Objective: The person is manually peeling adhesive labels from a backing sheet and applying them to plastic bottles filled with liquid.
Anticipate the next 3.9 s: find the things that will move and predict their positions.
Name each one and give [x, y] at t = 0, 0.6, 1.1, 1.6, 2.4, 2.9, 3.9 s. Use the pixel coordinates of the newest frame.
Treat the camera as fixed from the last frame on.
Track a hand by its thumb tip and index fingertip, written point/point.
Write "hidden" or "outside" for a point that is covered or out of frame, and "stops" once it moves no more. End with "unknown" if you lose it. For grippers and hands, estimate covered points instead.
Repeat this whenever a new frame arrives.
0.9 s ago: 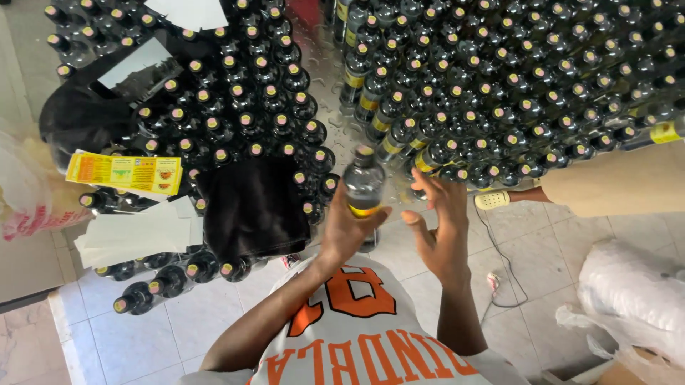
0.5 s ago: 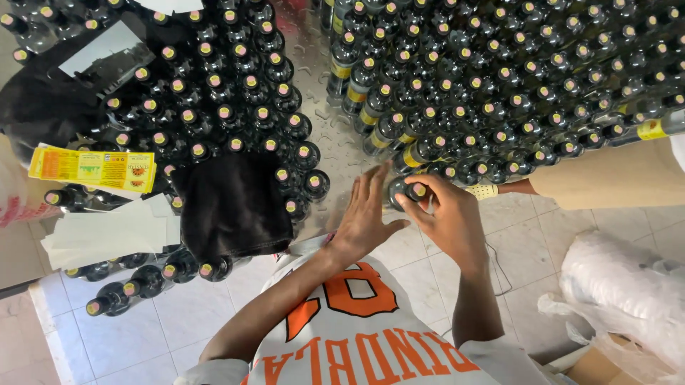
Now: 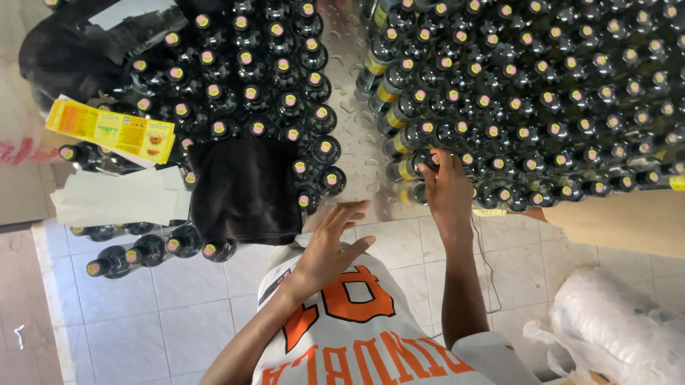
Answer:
dark bottle with yellow label: [421, 194] [441, 194] stops
unlabeled bottle of dark liquid: [332, 181] [327, 182] [346, 191] [225, 187] [240, 185] stops
left hand: [373, 241]/[367, 204] [252, 218]/[256, 210] [204, 227]/[211, 214] [196, 216]/[206, 192] [191, 193]/[177, 170] [203, 175]/[205, 177] [181, 307]/[198, 217]
right hand: [423, 162]/[434, 153] [310, 206]/[328, 170] [337, 215]/[362, 187] [233, 202]/[258, 178] [271, 186]/[291, 182] [254, 183]/[259, 185] [278, 174]/[255, 155]

